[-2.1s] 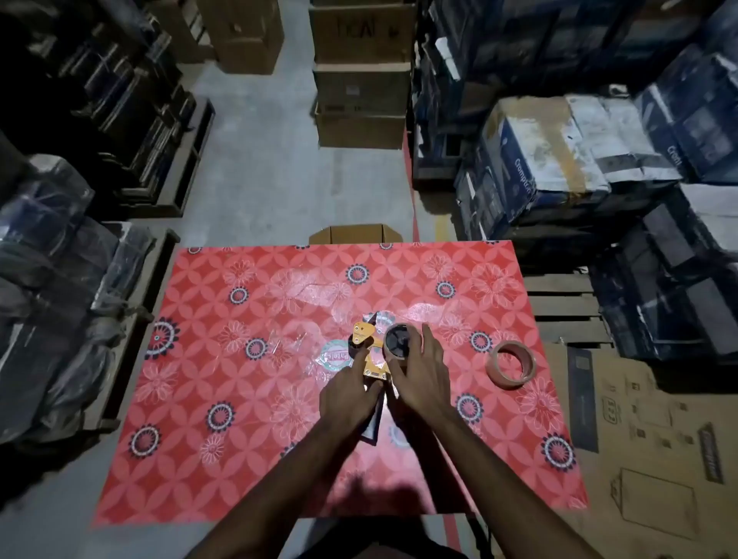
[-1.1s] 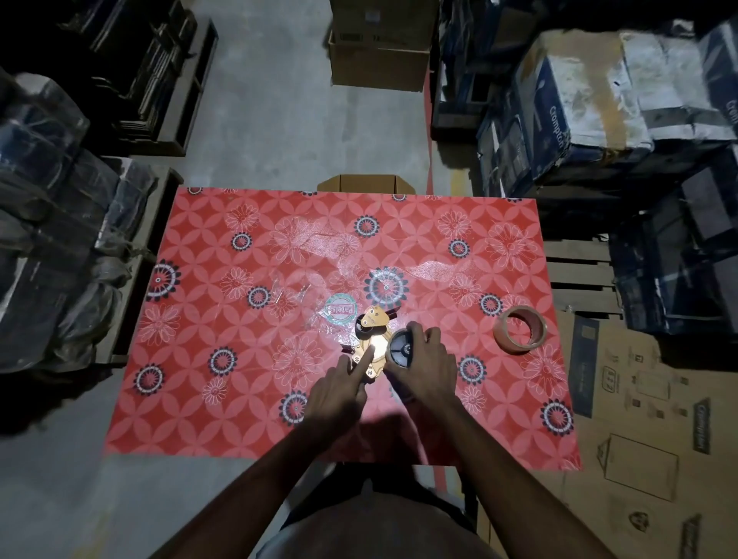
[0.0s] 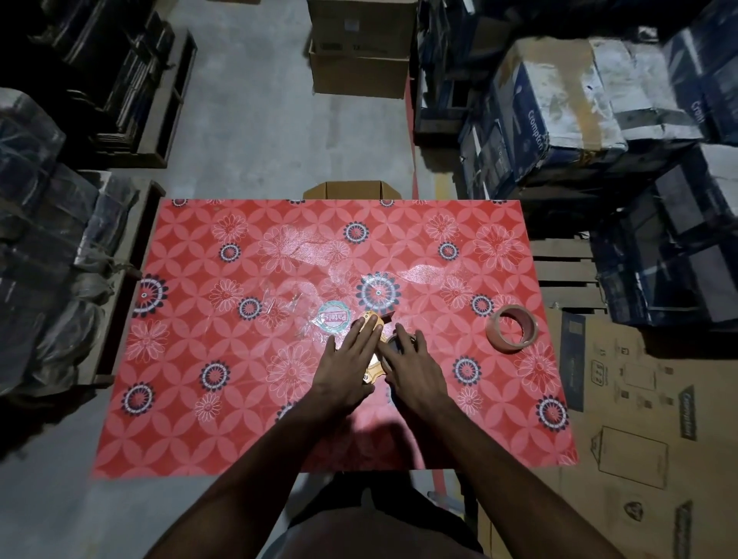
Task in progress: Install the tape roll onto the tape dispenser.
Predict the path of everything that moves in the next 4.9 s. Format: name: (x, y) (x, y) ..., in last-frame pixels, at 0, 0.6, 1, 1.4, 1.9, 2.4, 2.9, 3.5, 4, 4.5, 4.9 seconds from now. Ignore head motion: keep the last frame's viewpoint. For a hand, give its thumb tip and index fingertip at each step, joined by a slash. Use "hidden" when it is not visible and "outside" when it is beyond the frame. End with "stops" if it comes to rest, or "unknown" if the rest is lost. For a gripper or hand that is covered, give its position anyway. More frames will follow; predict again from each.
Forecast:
yellow tape dispenser with black handle: (375, 360) (377, 358) (381, 360) (381, 358) (380, 358) (382, 356) (388, 356) (370, 403) stops
empty brown tape core: (400, 349) (399, 349) (410, 308) (450, 338) (451, 318) stops
roll of clear packing tape: (511, 328) (511, 328) (511, 328) (511, 328) (511, 328) (509, 327) (508, 328) (431, 346) (381, 346) (387, 356) (389, 359)
left hand: (376, 386)/(374, 324) (377, 379)/(375, 323) (376, 380)/(376, 324) (372, 386)/(376, 321) (377, 387)/(377, 319) (382, 383)/(377, 321) (394, 355)/(391, 334) (452, 391)/(439, 299) (403, 362)/(379, 300) (390, 367)/(389, 330) (382, 367)/(383, 351)
right hand: (390, 381)/(379, 339) (389, 370)/(380, 341) (402, 318)/(402, 278) (436, 340)/(447, 315) (437, 328)/(443, 296) (485, 336)/(509, 288) (492, 337)/(504, 305) (431, 365)/(434, 304) (394, 347)/(389, 339) (403, 353)/(398, 358) (402, 353)/(398, 361)

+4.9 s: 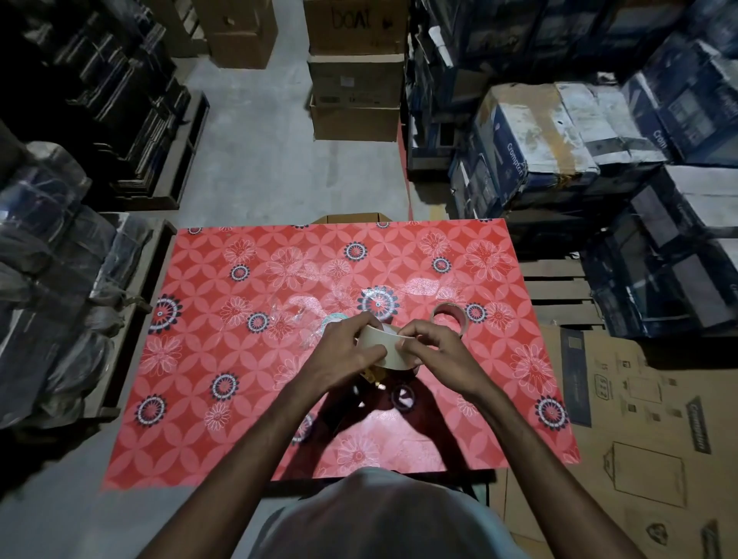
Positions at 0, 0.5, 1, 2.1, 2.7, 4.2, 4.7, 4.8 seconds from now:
roll of clear packing tape: (387, 348) (394, 344) (401, 338) (401, 348) (401, 358) stops
left hand: (382, 351)/(382, 340) (374, 342)/(382, 336) (380, 341)/(383, 341) (381, 341)/(376, 318) (382, 348)/(382, 345) (355, 363)/(357, 362) (376, 366)/(376, 347) (378, 367)/(377, 359)
right hand: (399, 340)/(396, 347) (410, 337)/(408, 345) (416, 318)/(405, 319) (393, 338)/(412, 351) (381, 364)/(404, 308) (391, 388)/(391, 322) stops

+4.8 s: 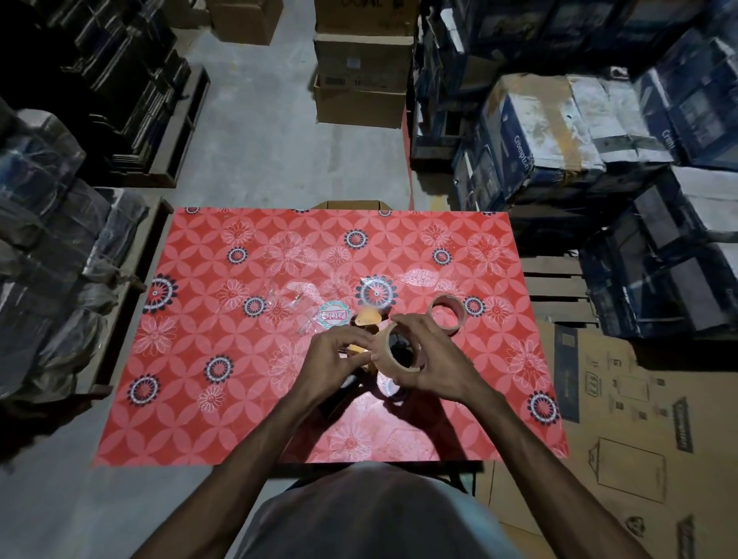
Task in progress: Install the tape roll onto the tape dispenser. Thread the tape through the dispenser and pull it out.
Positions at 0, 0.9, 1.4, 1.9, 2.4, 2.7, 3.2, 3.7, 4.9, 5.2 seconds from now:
roll of clear packing tape: (398, 348) (398, 343) (399, 354) (408, 369) (403, 362) (398, 355) (412, 352) (402, 340) (397, 340) (396, 345)
left hand: (375, 357)/(375, 349) (376, 349)/(375, 332) (365, 365)/(378, 354) (350, 355)/(359, 351) (357, 347)/(365, 341) (354, 343)/(357, 338) (343, 340)/(345, 339) (332, 328)/(336, 330) stops
right hand: (391, 374)/(393, 313) (389, 364)/(389, 304) (393, 373)/(382, 327) (421, 387)/(395, 345) (414, 392)/(398, 339) (385, 378)/(401, 328) (420, 382)/(409, 323) (392, 361)/(408, 314) (391, 364)/(404, 321) (393, 372)/(398, 329)

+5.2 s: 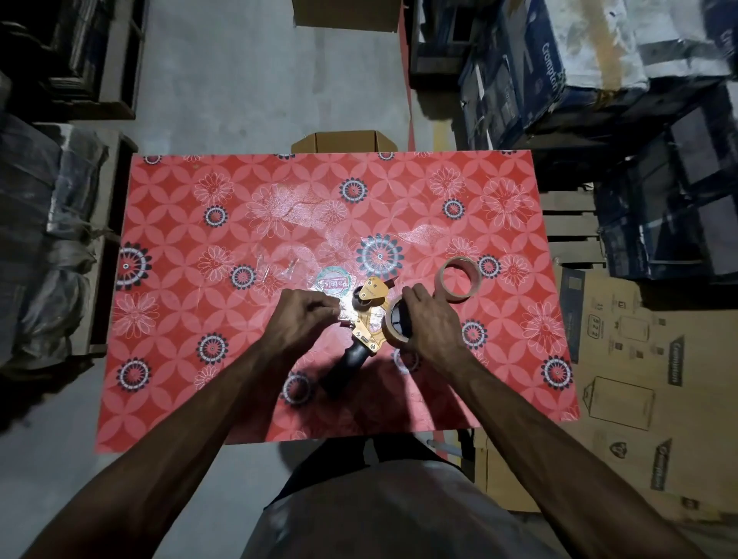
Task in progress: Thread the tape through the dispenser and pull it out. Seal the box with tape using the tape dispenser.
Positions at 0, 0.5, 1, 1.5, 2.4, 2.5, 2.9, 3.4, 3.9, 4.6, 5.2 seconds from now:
yellow tape dispenser with black handle: (370, 322) (370, 322) (370, 322) (366, 321) (396, 335) (399, 332) (410, 345) (428, 342) (421, 320) (401, 324) (384, 319)
roll of clear packing tape: (407, 320) (405, 323) (407, 318) (407, 318) (415, 327) (418, 323) (429, 325) (441, 327) (437, 286) (411, 273) (389, 264)
left hand: (335, 312)/(341, 312) (342, 315)/(341, 316) (337, 320)/(339, 320) (339, 305)/(340, 311) (360, 311)/(365, 312) (360, 307)/(365, 308) (375, 319)/(384, 323) (389, 324)/(391, 326) (367, 316)/(368, 316) (335, 314)/(345, 331) (331, 310)/(349, 333)
right hand: (404, 349)/(409, 301) (409, 352)/(410, 302) (378, 359)/(393, 326) (340, 364)/(366, 335) (397, 348)/(401, 349) (398, 343)/(404, 346) (416, 337)/(428, 352) (439, 375)/(459, 345) (426, 380)/(453, 322) (420, 375)/(430, 325) (414, 364)/(413, 319)

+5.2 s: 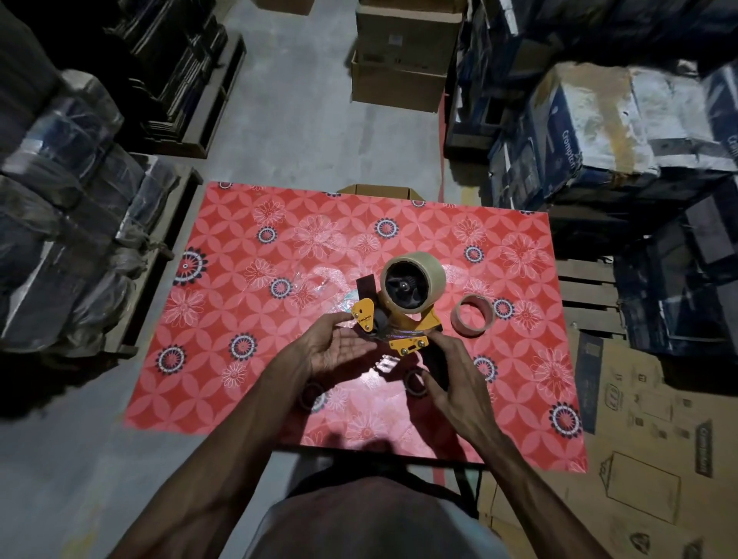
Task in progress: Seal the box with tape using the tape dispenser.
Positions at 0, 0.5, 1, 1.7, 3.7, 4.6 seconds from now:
yellow tape dispenser with black handle: (402, 332) (403, 323) (398, 330) (397, 339) (375, 337) (425, 384)
roll of clear packing tape: (413, 282) (423, 274) (418, 282) (406, 306) (372, 312) (420, 369)
left hand: (357, 319)/(369, 342) (368, 339)/(376, 344) (357, 334)/(363, 337) (350, 314)/(349, 318) (340, 328)/(340, 299) (346, 337)/(342, 301)
right hand: (426, 375)/(429, 330) (419, 369)/(431, 326) (415, 371)/(425, 334) (424, 369)/(417, 347) (395, 361)/(388, 347) (448, 414)/(436, 399)

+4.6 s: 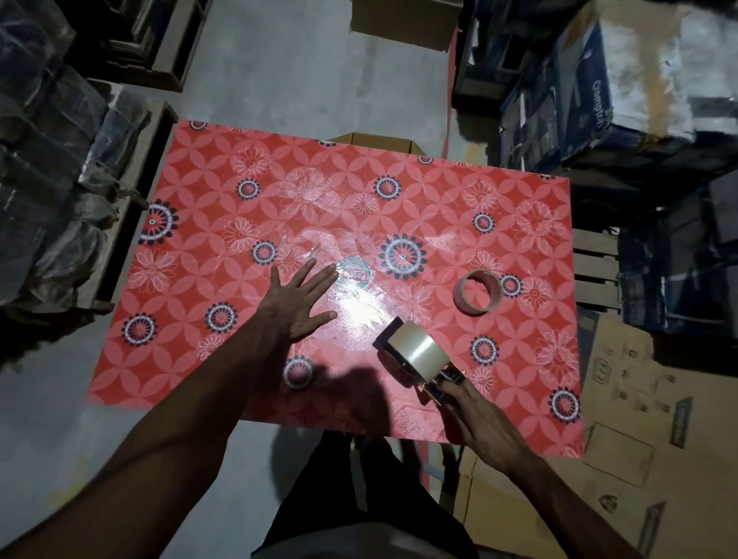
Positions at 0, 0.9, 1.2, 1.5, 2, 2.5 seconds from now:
yellow tape dispenser with black handle: (422, 369) (398, 344) (387, 335) (418, 366) (439, 319) (410, 302)
roll of clear packing tape: (417, 350) (384, 318) (370, 313) (406, 342) (453, 281) (435, 271)
left hand: (336, 312)/(334, 271) (357, 358)/(351, 297) (358, 358)/(351, 295) (354, 358)/(351, 293) (356, 337)/(354, 300) (349, 325)/(352, 280)
right hand: (446, 402)/(434, 385) (406, 374)/(411, 343) (396, 356)/(400, 327) (433, 358)/(438, 356) (444, 351)/(457, 313) (408, 330)/(421, 304)

